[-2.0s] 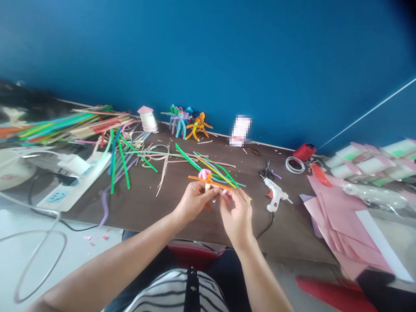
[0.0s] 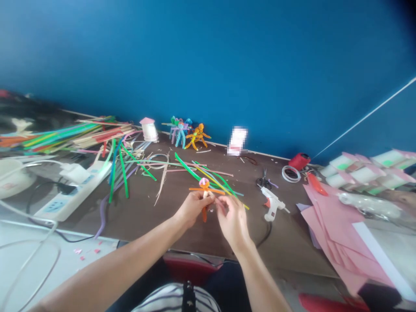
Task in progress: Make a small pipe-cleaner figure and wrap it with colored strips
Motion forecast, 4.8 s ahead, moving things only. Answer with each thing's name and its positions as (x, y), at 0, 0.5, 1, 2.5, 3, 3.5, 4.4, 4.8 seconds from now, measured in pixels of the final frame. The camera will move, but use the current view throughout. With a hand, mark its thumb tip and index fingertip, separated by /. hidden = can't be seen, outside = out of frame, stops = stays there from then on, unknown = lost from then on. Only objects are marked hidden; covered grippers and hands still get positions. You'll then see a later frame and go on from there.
orange and pink pipe-cleaner figure: (205, 194) (205, 194) (205, 197) (207, 200) (210, 198) (201, 212) (202, 209) (200, 214)
left hand: (216, 196)/(213, 203) (216, 196)/(213, 204) (216, 198)/(213, 203) (213, 200)/(212, 208) (209, 200)/(212, 198) (203, 209)/(205, 196) (206, 199)/(203, 202) (207, 207)/(205, 206)
right hand: (220, 204)/(217, 203) (218, 205)/(217, 204) (218, 206)/(216, 209) (213, 208)/(215, 216) (215, 206)/(216, 212) (210, 213)/(213, 218) (209, 208)/(211, 219) (208, 209)/(208, 218)

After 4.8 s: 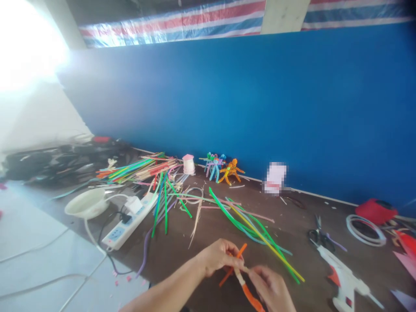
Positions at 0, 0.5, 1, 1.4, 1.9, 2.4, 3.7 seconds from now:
orange and pink pipe-cleaner figure: (238, 273) (237, 279) (239, 264) (236, 254) (235, 252) (236, 256) (238, 261)
long pink pipe cleaner: (248, 212) (248, 212) (248, 212) (248, 212) (245, 210) (300, 239) outside
left hand: (247, 266)/(243, 263) (248, 271)/(249, 270) (247, 261)/(246, 260) (240, 247)/(241, 248) (242, 245)/(239, 246) (243, 248)/(239, 248) (246, 251)/(243, 259)
right hand: (249, 270)/(248, 281) (247, 271)/(248, 285) (269, 251)/(267, 258) (271, 228)/(266, 225) (267, 218)/(264, 219) (278, 243)/(276, 242) (256, 271)/(245, 263)

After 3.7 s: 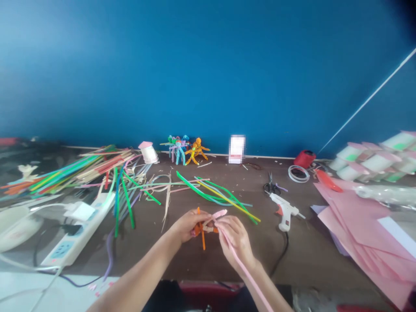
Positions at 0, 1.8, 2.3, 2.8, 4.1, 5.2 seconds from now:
long pink pipe cleaner: (242, 267) (243, 268) (240, 267) (240, 266) (225, 270) (227, 269)
white hot glue gun: (285, 211) (242, 214) (239, 215) (239, 216) (282, 209) (282, 209)
right hand: (222, 228)/(212, 225) (255, 231)/(251, 217) (253, 233)/(248, 219) (253, 234)/(248, 222) (220, 223)/(214, 221) (218, 227)/(211, 226)

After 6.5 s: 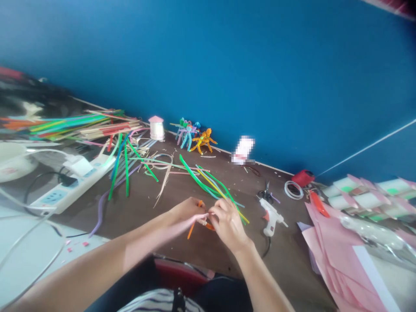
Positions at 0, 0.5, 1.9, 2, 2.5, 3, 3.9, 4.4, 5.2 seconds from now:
orange and pink pipe-cleaner figure: (202, 219) (204, 222) (207, 260) (206, 261) (215, 243) (225, 211) (222, 201) (225, 200) (228, 198)
long pink pipe cleaner: (162, 238) (218, 174) (241, 203) (235, 204) (232, 210) (260, 187) (285, 261) (285, 267) (285, 209)
left hand: (209, 213)/(205, 217) (205, 219)/(206, 221) (208, 256)/(205, 264) (210, 256)/(206, 264) (215, 240)/(214, 248) (231, 205)/(227, 207) (230, 192)/(228, 198) (224, 190)/(226, 194) (234, 195)/(231, 198)
right hand: (211, 213)/(209, 216) (211, 217)/(210, 219) (220, 261)/(220, 258) (220, 260)/(221, 258) (219, 235)/(226, 237) (235, 201)/(234, 196) (229, 200)/(226, 197) unknown

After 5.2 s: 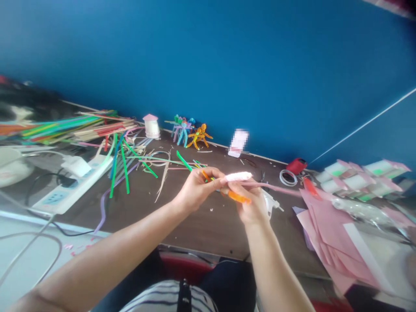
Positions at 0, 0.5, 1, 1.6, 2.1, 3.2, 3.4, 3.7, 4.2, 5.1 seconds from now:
orange and pink pipe-cleaner figure: (225, 184) (225, 187) (223, 190) (222, 198) (215, 211) (220, 202) (221, 203) (220, 198) (217, 207) (220, 213)
long pink pipe cleaner: (276, 188) (281, 203) (296, 242) (282, 252) (244, 175) (252, 187) (254, 196) (271, 214) (267, 249) (234, 182)
left hand: (230, 180)/(227, 184) (229, 185)/(230, 187) (229, 185)/(225, 190) (225, 194)/(223, 199) (216, 207)/(212, 212) (222, 198)/(224, 198) (223, 198)/(226, 198) (220, 194)/(221, 195) (216, 203)/(214, 209) (222, 211)/(222, 212)
right hand: (231, 181)/(233, 184) (232, 185)/(230, 187) (230, 194)/(226, 192) (228, 202)/(220, 203) (225, 204)/(222, 209) (224, 198)/(228, 200) (224, 197)/(226, 201) (223, 201)/(221, 198) (224, 211)/(219, 216) unknown

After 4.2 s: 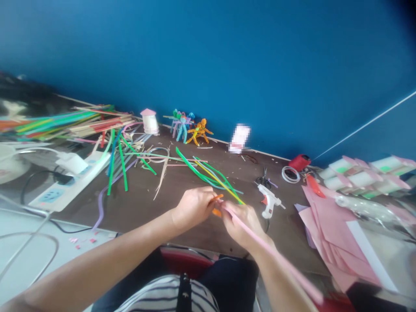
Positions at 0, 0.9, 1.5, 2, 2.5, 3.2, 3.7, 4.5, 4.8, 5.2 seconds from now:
orange and pink pipe-cleaner figure: (216, 205) (219, 212) (219, 202) (219, 203) (222, 204) (217, 209) (220, 216) (220, 221) (220, 224) (221, 213)
long pink pipe cleaner: (268, 249) (235, 180) (274, 220) (276, 225) (263, 237) (228, 238) (234, 184) (220, 183) (240, 196) (241, 250)
left hand: (216, 201)/(214, 207) (222, 210)/(222, 210) (221, 196)/(222, 199) (218, 200)/(220, 200) (224, 198)/(222, 205) (217, 207)/(210, 212) (221, 211)/(218, 218) (227, 223)/(226, 224) (225, 223)/(221, 226) (221, 210)/(215, 218)

